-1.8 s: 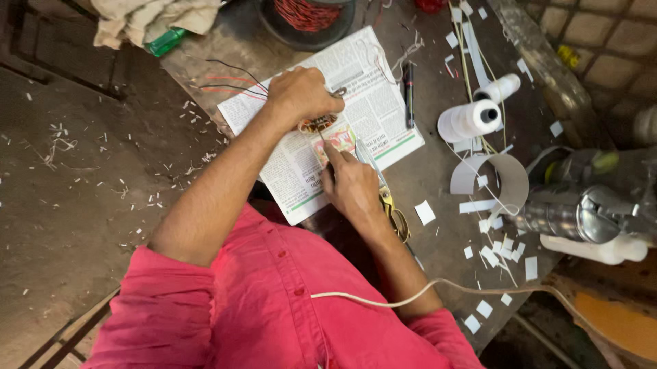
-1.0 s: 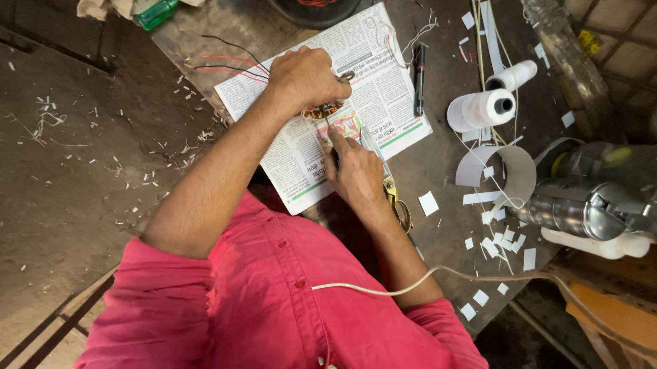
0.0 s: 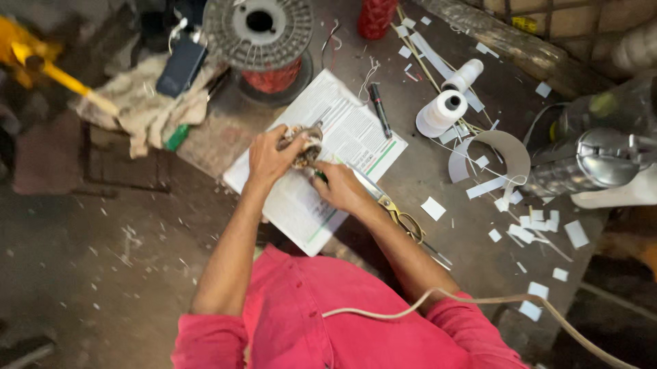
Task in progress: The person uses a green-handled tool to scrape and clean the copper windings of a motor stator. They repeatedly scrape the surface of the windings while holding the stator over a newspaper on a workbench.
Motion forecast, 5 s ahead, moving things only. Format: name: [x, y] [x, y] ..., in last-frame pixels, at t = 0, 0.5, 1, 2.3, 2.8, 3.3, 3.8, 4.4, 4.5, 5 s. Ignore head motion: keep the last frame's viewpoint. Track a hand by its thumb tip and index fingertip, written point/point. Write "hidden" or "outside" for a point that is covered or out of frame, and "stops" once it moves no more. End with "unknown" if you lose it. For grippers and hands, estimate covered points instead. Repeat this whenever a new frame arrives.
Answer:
copper-wound motor stator: [301, 147] [310, 146] [309, 145] [313, 143] [311, 143] [310, 144] [314, 144] stops
green-handled scraping tool: [319, 175] [328, 188] [327, 194] [327, 186] [329, 188] [329, 190] [327, 178] [332, 189] [333, 190] [325, 176]
left hand: [306, 132]/[291, 134] [322, 137]/[300, 140] [323, 136]/[301, 137] [326, 136]/[304, 139] [327, 133]/[303, 131] [329, 132]/[305, 131] stops
right hand: [314, 179]/[308, 165] [324, 192]/[319, 174] [322, 195]/[316, 175] [322, 188]/[316, 172] [320, 187]/[314, 169] [327, 192]/[320, 171] [321, 182]/[314, 166] [331, 194]/[324, 174] [331, 193]/[325, 174] [324, 179]/[315, 163]

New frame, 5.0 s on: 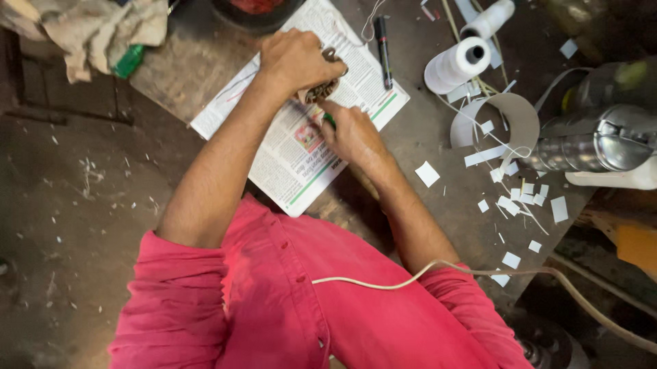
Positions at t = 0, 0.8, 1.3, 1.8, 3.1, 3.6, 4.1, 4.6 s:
copper-wound motor stator: [320, 79] [320, 80] [322, 82] [325, 74] [302, 82] stops
green-handled scraping tool: [328, 120] [336, 131] [335, 127] [335, 119] [324, 135] [326, 132] [321, 122] [324, 130]
left hand: [338, 69]/[312, 61] [343, 73]/[313, 41] [342, 77]/[315, 47] [338, 74]/[318, 44] [317, 77]/[294, 55] [320, 80]/[296, 58] [319, 82]/[298, 65] [318, 84]/[297, 63]
right hand: [326, 124]/[318, 102] [332, 133]/[330, 109] [330, 127]/[324, 108] [325, 122]/[323, 104] [322, 142]/[315, 116] [322, 138]/[314, 114] [318, 128]/[307, 108] [325, 135]/[318, 108]

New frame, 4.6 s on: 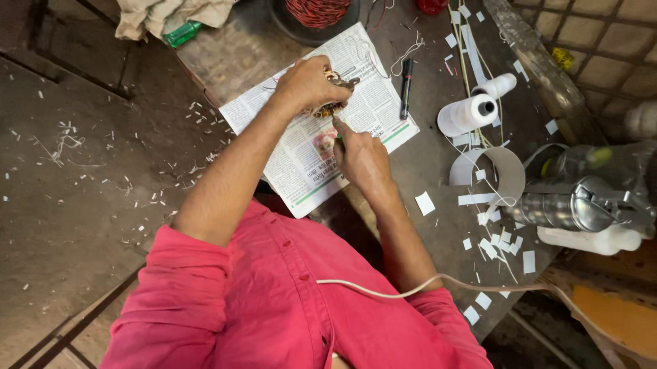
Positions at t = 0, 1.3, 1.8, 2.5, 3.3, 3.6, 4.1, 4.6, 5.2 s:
copper-wound motor stator: [328, 95] [331, 100] [354, 87] [357, 86] [361, 83] [359, 84] [363, 84] [249, 95] [316, 82]
green-handled scraping tool: [339, 140] [338, 141] [355, 134] [351, 141] [344, 142] [352, 135] [355, 129] [270, 155] [320, 130]
folded newspaper: [321, 121] [321, 121] [321, 121] [321, 121] [321, 121] [321, 121] [321, 121] [346, 111] [336, 102]
left hand: [344, 99]/[327, 77] [345, 100]/[327, 82] [369, 94]/[347, 89] [376, 84]/[352, 77] [376, 83]/[352, 80] [377, 83]/[355, 78] [386, 87]/[359, 84] [261, 79]/[250, 80] [335, 77]/[310, 73]
right hand: [339, 145]/[338, 119] [335, 141]/[335, 116] [347, 131]/[345, 114] [353, 143]/[352, 121] [344, 145]/[350, 120] [351, 135]/[350, 116] [346, 128]/[351, 107] [314, 146]/[322, 116] [318, 138]/[319, 114]

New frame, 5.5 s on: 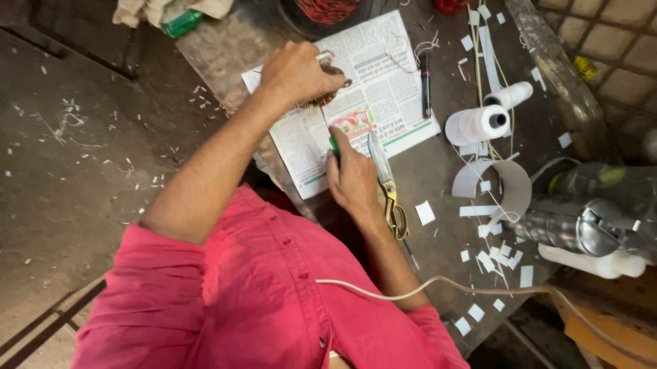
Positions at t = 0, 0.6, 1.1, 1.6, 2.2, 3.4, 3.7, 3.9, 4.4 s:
copper-wound motor stator: [320, 83] [318, 86] [318, 86] [328, 81] [333, 88] [341, 84] [349, 87] stops
green-handled scraping tool: [334, 146] [330, 155] [328, 153] [332, 136] [336, 149] [339, 141] [339, 144] [350, 149] [347, 146]
left hand: [340, 80]/[318, 70] [336, 83]/[315, 73] [335, 85]/[312, 78] [342, 88]/[320, 73] [351, 86]/[329, 67] [356, 88]/[339, 72] [361, 92]/[348, 72] [356, 93]/[346, 75] [360, 89]/[351, 63]
right hand: [332, 153]/[334, 127] [324, 154]/[325, 130] [326, 151]/[324, 128] [326, 138]/[319, 114] [332, 150]/[330, 121] [337, 147]/[338, 116] [338, 148]/[340, 122] stops

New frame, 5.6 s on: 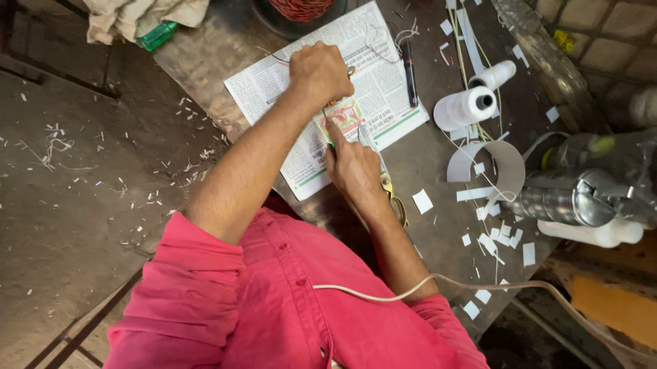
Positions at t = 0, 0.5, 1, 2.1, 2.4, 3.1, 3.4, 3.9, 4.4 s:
green-handled scraping tool: [332, 144] [330, 136] [329, 131] [331, 140] [330, 144] [331, 135] [328, 129] [335, 122] [329, 140]
left hand: [341, 84]/[328, 66] [338, 86]/[327, 75] [344, 86]/[333, 68] [338, 86]/[330, 71] [343, 84]/[335, 64] [342, 85]/[331, 65] [342, 86]/[331, 66] [343, 67]/[326, 57] [359, 88]/[327, 74]
right hand: [329, 149]/[331, 118] [328, 145]/[329, 117] [332, 134]/[330, 108] [330, 147]/[333, 115] [326, 150]/[331, 117] [328, 143]/[330, 111] [332, 133]/[329, 106] [330, 127]/[333, 110] [326, 146]/[328, 118]

